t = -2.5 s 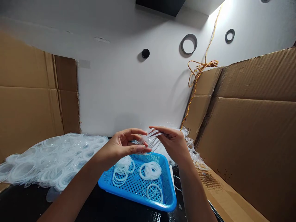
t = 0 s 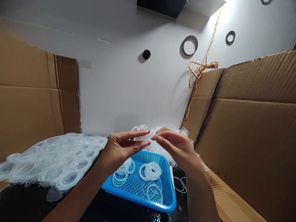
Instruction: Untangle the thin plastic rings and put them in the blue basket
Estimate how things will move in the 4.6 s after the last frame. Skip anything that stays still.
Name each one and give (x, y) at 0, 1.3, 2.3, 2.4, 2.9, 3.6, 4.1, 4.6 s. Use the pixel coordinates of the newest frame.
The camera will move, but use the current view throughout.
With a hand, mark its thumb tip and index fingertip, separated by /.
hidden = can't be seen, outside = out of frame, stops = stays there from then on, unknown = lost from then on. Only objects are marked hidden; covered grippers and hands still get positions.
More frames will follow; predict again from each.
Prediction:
bunch of thin translucent plastic rings: (140, 134) (144, 138) (146, 144) (146, 144) (145, 138) (145, 137) (144, 138) (141, 135)
left hand: (149, 145)/(149, 131) (152, 152)/(152, 130) (154, 157)/(155, 130) (154, 157)/(154, 130) (153, 153)/(151, 127) (153, 152)/(151, 126) (152, 152)/(151, 126) (149, 148)/(151, 125)
right hand: (155, 136)/(152, 141) (146, 143)/(147, 149) (152, 136)/(150, 144) (152, 137)/(149, 144) (153, 138)/(152, 137) (150, 140)/(148, 146) (149, 141)/(147, 140) (149, 139)/(150, 137)

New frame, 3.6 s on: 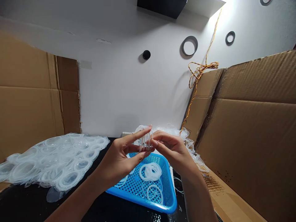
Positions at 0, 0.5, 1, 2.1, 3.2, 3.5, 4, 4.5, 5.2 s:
bunch of thin translucent plastic rings: (145, 138) (144, 139) (141, 135) (147, 137) (138, 152) (144, 145) (145, 148) (145, 151) (145, 145)
left hand: (153, 153)/(151, 127) (152, 153)/(151, 126) (149, 149)/(151, 126) (144, 134)/(144, 124) (144, 141)/(154, 138) (145, 145)/(153, 136) (150, 150)/(150, 158) (150, 156)/(153, 167) (145, 154)/(148, 158)
right hand: (150, 141)/(148, 147) (149, 141)/(147, 140) (149, 140)/(150, 137) (156, 134)/(156, 139) (135, 156)/(127, 145) (144, 138)/(141, 136) (148, 136)/(142, 134) (141, 141)/(134, 143) (144, 139)/(140, 138)

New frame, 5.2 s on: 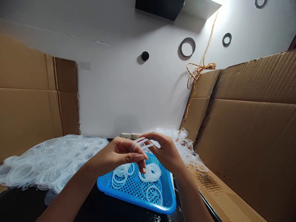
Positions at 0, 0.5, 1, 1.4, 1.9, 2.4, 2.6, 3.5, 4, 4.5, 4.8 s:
bunch of thin translucent plastic rings: (143, 146) (138, 138) (136, 139) (135, 141) (130, 138) (134, 143) (135, 145) (123, 158) (123, 162) stops
bunch of thin translucent plastic rings: (148, 173) (148, 173) (148, 173) (148, 173) (148, 173) (148, 173) (148, 173) (148, 173) (148, 172) (141, 169) (134, 151)
left hand: (144, 154)/(146, 159) (130, 128)/(142, 123) (130, 127)/(143, 125) (129, 127)/(143, 127) (124, 123)/(137, 122) (126, 126)/(137, 125) (128, 127)/(139, 127) (127, 155)/(123, 158) (122, 154)/(126, 146) (127, 154)/(129, 147) (136, 148)/(140, 147)
right hand: (143, 140)/(138, 138) (141, 145)/(140, 149) (139, 147)/(138, 134) (135, 151)/(133, 160) (138, 149)/(128, 161) (142, 163)/(130, 163) (142, 168)/(129, 165) (137, 149)/(133, 149) (142, 168)/(142, 166) (138, 164)/(137, 162) (139, 144)/(135, 144)

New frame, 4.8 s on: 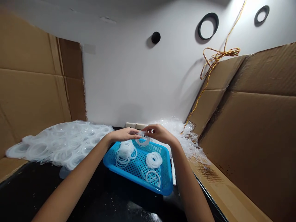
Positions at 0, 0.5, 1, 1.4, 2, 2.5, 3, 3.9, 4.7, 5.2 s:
bunch of thin translucent plastic rings: (142, 139) (149, 134) (156, 133) (162, 139) (154, 132) (149, 133) (157, 139) (166, 135) (164, 139) hidden
small bunch of translucent plastic rings: hidden hidden hidden hidden hidden (164, 151) (157, 176) stops
left hand: (143, 137)/(145, 136) (147, 128)/(150, 135) (151, 130)/(155, 133) (157, 149)/(162, 139) (148, 124)/(152, 129) (143, 124)/(147, 126) (150, 130)/(157, 134) (159, 146)/(166, 139) (160, 144)/(165, 128) (147, 123)/(159, 117)
right hand: (145, 133)/(140, 133) (146, 126)/(140, 123) (146, 125)/(139, 120) (146, 133)/(138, 124) (154, 125)/(146, 120) (161, 147)/(153, 145) (150, 142)/(144, 135) (156, 127)/(148, 123) (152, 142)/(145, 137) (155, 131)/(153, 124)

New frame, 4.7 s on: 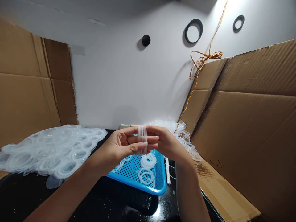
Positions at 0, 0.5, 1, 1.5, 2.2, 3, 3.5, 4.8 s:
bunch of thin translucent plastic rings: (142, 139) (139, 128) (139, 130) (135, 134) (147, 137) (142, 133) (141, 135) (146, 133)
left hand: (149, 144)/(153, 128) (135, 124)/(148, 118) (137, 127)/(151, 123) (128, 126)/(146, 124) (147, 151)/(160, 148) (147, 152)/(156, 137) (145, 159)/(153, 133) (145, 148)/(155, 143)
right hand: (143, 142)/(136, 138) (144, 132)/(142, 124) (132, 144)/(133, 145) (135, 148)/(125, 148) (152, 147)/(138, 123) (144, 127)/(134, 120) (145, 123)/(134, 120) (154, 123)/(139, 123)

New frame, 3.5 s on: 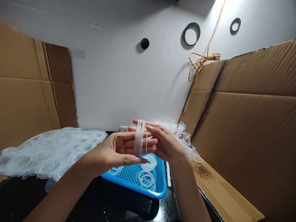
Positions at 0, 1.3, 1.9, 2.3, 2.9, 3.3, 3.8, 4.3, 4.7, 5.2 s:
bunch of thin translucent plastic rings: (140, 138) (145, 135) (139, 135) (134, 138) (144, 140) (145, 137) (143, 137) (140, 132) (140, 139) (132, 134)
left hand: (143, 162)/(152, 135) (144, 151)/(154, 145) (132, 144)/(146, 127) (132, 135)/(145, 128) (144, 149)/(156, 143) (147, 150)/(153, 153) (144, 147)/(152, 144) (141, 144)/(146, 145) (136, 154)/(148, 130) (134, 126)/(140, 125)
right hand: (144, 125)/(133, 122) (152, 125)/(137, 125) (136, 148)/(129, 147) (129, 156)/(122, 155) (147, 166)/(131, 126) (148, 139)/(133, 126) (143, 129)/(132, 130) (146, 135)/(141, 141) (141, 152)/(138, 157) (133, 152)/(129, 155)

